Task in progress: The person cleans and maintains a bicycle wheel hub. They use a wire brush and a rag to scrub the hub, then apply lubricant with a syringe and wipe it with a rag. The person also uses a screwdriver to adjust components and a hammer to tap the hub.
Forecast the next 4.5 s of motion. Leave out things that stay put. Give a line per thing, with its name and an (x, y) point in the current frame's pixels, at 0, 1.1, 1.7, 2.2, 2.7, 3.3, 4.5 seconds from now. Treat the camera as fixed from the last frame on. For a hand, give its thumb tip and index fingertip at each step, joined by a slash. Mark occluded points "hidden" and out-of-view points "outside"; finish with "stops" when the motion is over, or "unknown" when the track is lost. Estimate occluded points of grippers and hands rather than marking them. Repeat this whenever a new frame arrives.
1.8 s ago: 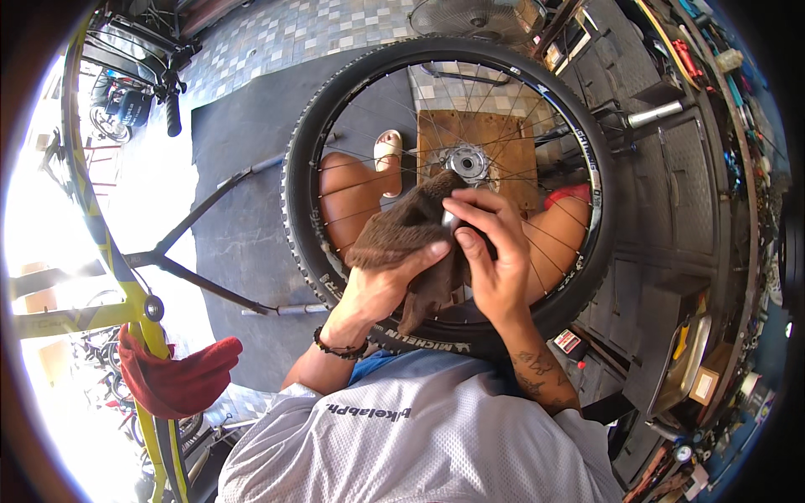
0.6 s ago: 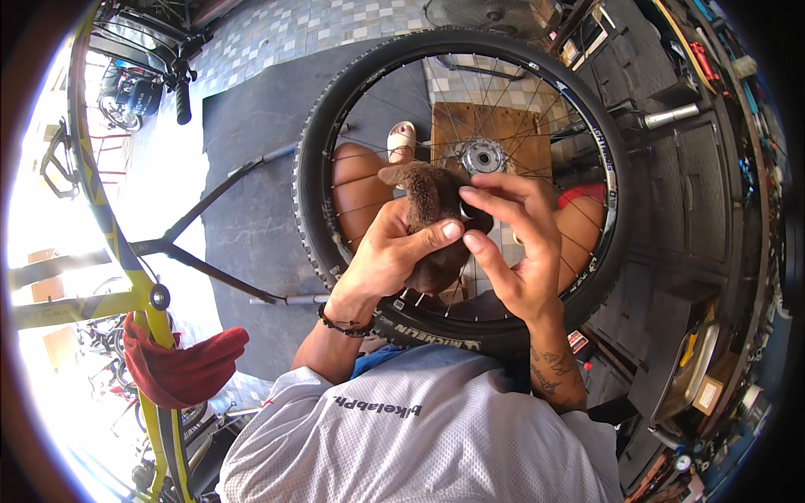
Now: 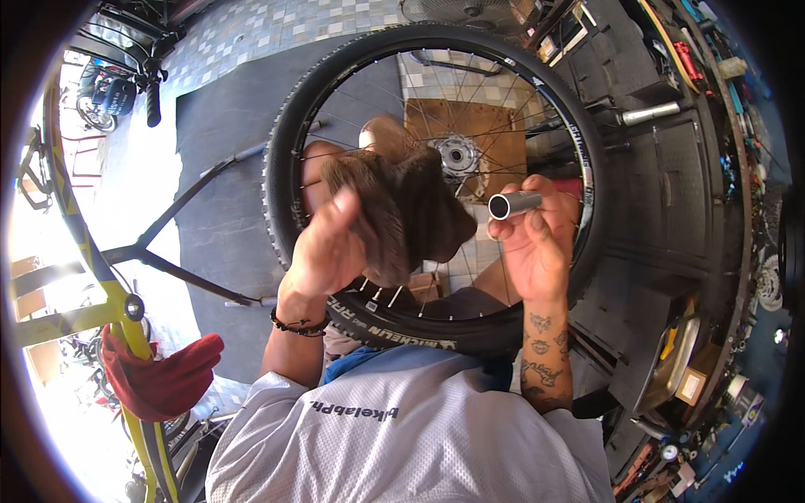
brown rag: (400, 211) (424, 208) (348, 198) (330, 186) (401, 164) (390, 224) (346, 225)
silver metal spacer tube: (514, 204) (449, 279) hidden hidden hidden (498, 146) (346, 368)
T-handle hex key with green-black grip: hidden hidden hidden hidden hidden (315, 222) (237, 303)
left hand: (343, 187)/(395, 168) (394, 240)/(411, 179) (274, 118)/(292, 100) (228, 127)/(236, 118) (353, 133)/(390, 99) (347, 225)/(366, 169) (298, 244)/(344, 215)
right hand: (535, 218)/(526, 183) (482, 290)/(481, 278) unknown

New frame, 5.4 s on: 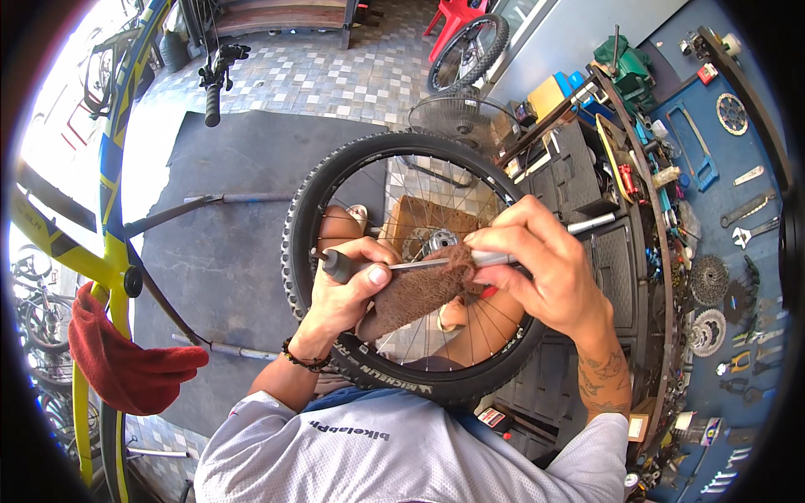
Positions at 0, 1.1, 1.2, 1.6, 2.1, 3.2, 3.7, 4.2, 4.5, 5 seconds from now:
brown rag: (418, 293) (515, 284) (479, 271) (490, 346) (493, 292) (476, 289) (464, 305) (466, 311) (450, 320) (465, 317)
silver metal spacer tube: (491, 258) (463, 283) (456, 294) hidden hidden (439, 189) (519, 295) (500, 288) (512, 311) (507, 309)
T-handle hex key with green-black grip: (358, 267) (376, 286) (380, 292) (398, 328) (415, 298) (335, 207) (418, 278) (398, 271) (413, 280) (415, 296)
left hand: (382, 275)/(390, 268) (403, 299)/(396, 276) (409, 308)/(406, 288) (431, 323)/(447, 297) (457, 328)/(467, 270) (378, 203)/(378, 203) (460, 291)/(468, 279) (441, 290)/(449, 276) (453, 304)/(458, 289) (449, 310)/(463, 293)
right hand: (478, 276)/(479, 239) (553, 309)/(515, 266) (481, 342)/(495, 271) (495, 306)/(488, 291) (494, 293)/(510, 262) (603, 310)/(580, 288) (515, 308)/(529, 278) (545, 308)/(532, 299) (504, 328)/(523, 299) (490, 328)/(503, 295)

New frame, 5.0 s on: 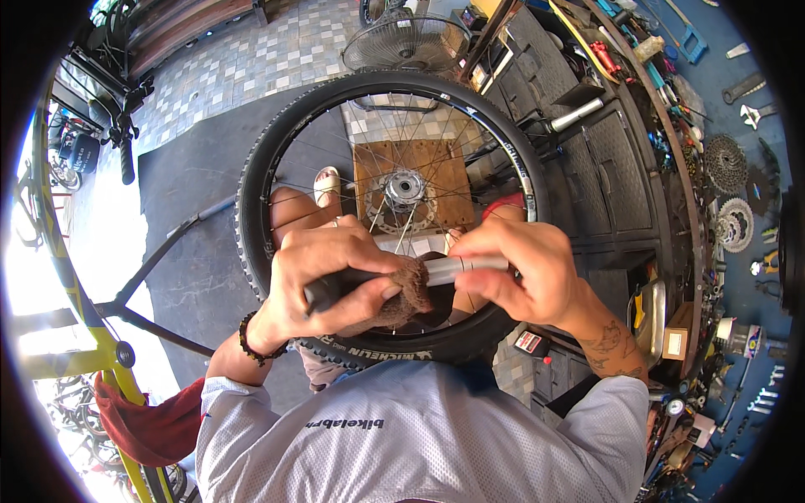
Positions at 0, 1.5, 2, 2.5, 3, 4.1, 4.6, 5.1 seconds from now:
bicycle wheel with black tire: (395, 211) (395, 211) (395, 211) (395, 211) (398, 164) (410, 213) (421, 194) (421, 194)
brown rag: (409, 292) (301, 257) (316, 192) (580, 282) hidden (605, 252) (509, 257) (503, 257)
silver metal spacer tube: (465, 267) (553, 263) (360, 272) hidden hidden hidden (469, 287) (409, 175)
T-handle hex key with green-black grip: (337, 287) (198, 253) (237, 248) (200, 193) (172, 179) (230, 162) (421, 192) (460, 96)
left hand: (388, 288)/(397, 264) (201, 276)/(210, 235) (220, 211)/(246, 171) (210, 183)/(211, 189) (184, 153)/(194, 172) (239, 146)/(236, 164) (408, 270)/(400, 239) (394, 194)/(402, 163)
right hand: (451, 294)/(457, 249) (555, 274)/(547, 236) (384, 262)/(362, 237) (621, 220)/(613, 225) (586, 184)/(573, 182) (586, 212)/(581, 212) (462, 297)/(470, 272) (451, 274)/(468, 241)

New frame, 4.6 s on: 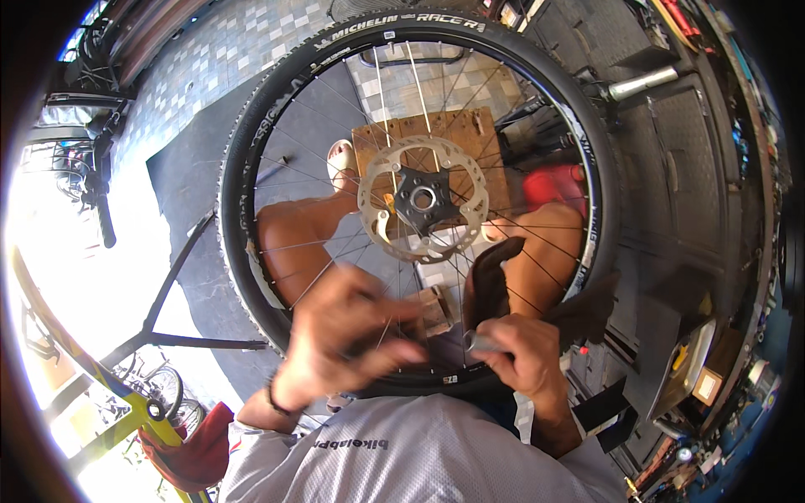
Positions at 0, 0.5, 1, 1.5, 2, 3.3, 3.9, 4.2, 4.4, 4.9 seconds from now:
brown rag: (541, 302) (537, 289) (537, 294) (538, 295) (556, 352) (550, 331) stops
silver metal spacer tube: (484, 342) (400, 207) (415, 200) hidden hidden hidden hidden hidden hidden hidden
T-handle hex key with green-black grip: (371, 340) (338, 195) (375, 182) (284, 209) (474, 334) (525, 335) (505, 340) stops
silver hub axle with blue end: hidden hidden hidden hidden hidden hidden hidden (704, 289) (539, 356) (417, 262)
left hand: (401, 343)/(390, 304) (382, 235)/(385, 194) (398, 225)/(411, 182) (306, 196)/(303, 148) (480, 342)/(474, 285) (483, 367)/(528, 338) (473, 337)/(499, 313) (513, 345)/(519, 297) (515, 363)/(522, 320) (352, 273)/(370, 243)
right hand: (476, 351)/(488, 325) (468, 314)/(492, 271) (467, 316)/(489, 275) (467, 323)/(487, 283) (493, 373)/(526, 312) (753, 329)/(751, 334) (761, 320)/(755, 333) (706, 343)/(707, 320) (550, 388)/(565, 364) (751, 285)/(756, 278)

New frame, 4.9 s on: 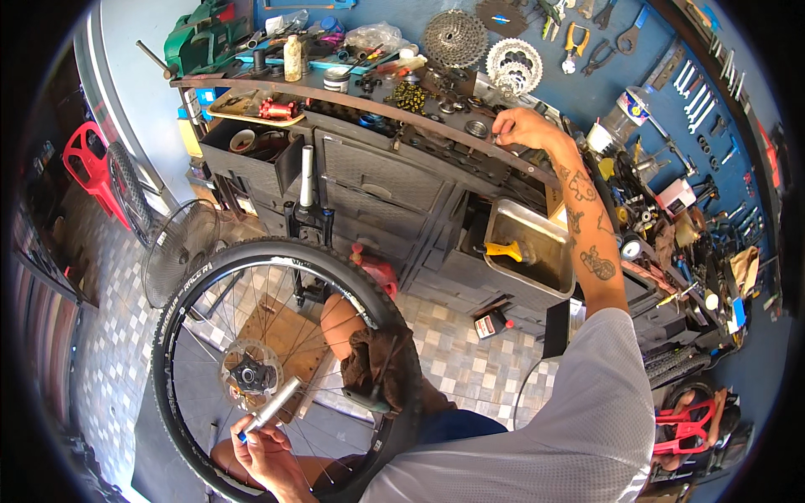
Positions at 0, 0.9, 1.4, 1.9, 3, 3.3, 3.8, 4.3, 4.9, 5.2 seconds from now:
silver hub axle with blue end: (270, 407) (320, 374) (330, 376) (330, 389) (321, 428) (340, 397) (356, 391) (326, 423) (242, 397) (253, 394)
small metal ring: (497, 138) (341, 342) (347, 354) (344, 370) hidden hidden hidden hidden hidden hidden
left hand: (245, 433)/(245, 416) (281, 408)/(283, 387) (285, 409)/(290, 386) (290, 426)/(287, 378) (326, 438)/(315, 428) (325, 420)/(309, 407) (326, 432)/(311, 421) (286, 454)/(265, 432) (227, 406)/(207, 396) (234, 397)/(212, 383)
right hand: (499, 143)/(499, 133) (349, 356)/(338, 330) (351, 368)/(338, 344) (353, 381)/(337, 363) (351, 411)/(334, 395) (346, 390)/(332, 374) (360, 387)/(347, 371) (339, 421)/(318, 406) (305, 338)/(298, 325) (312, 335)/(304, 323)

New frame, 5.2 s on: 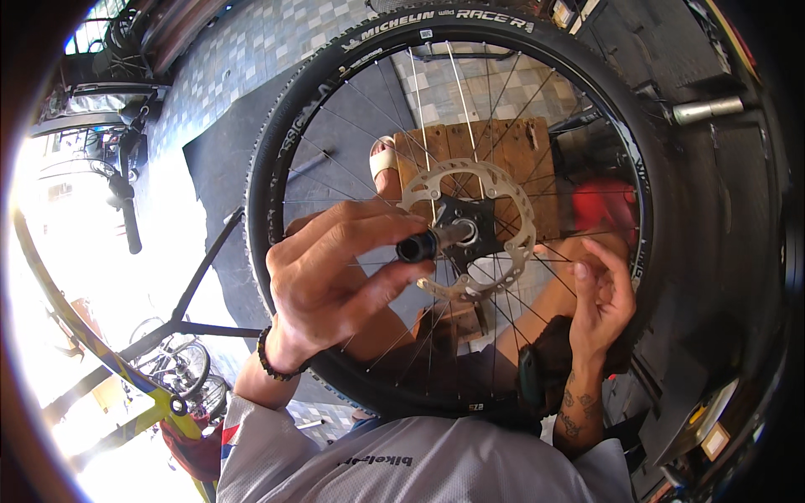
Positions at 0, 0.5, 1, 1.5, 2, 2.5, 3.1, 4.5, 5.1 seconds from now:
bicycle wheel with black tire: (460, 220) (460, 220) (460, 220) (460, 220) (460, 220) (460, 220) (460, 220) (460, 220) (435, 202)
silver hub axle with blue end: (434, 240) (467, 243) (466, 237) (464, 231) (466, 239) (459, 236) (451, 244) stops
hammer with blue-wrapped head: hidden hidden hidden hidden hidden hidden hidden (310, 254) (409, 217)
left hand: (424, 271)/(410, 220) (457, 282)/(461, 237) (449, 267)/(465, 233) (441, 254)/(460, 227) (440, 250)/(458, 214) (437, 247)/(460, 131) (221, 210)/(238, 211) (357, 336)/(391, 263) (407, 277)/(381, 258)
right hand: (577, 265)/(586, 241) (578, 270)/(588, 247) (577, 273)/(587, 248) (567, 272)/(580, 246) (554, 258)/(573, 241) (536, 259)/(550, 263) (709, 394)/(712, 389) (411, 411)/(418, 367) (618, 132)/(649, 135)

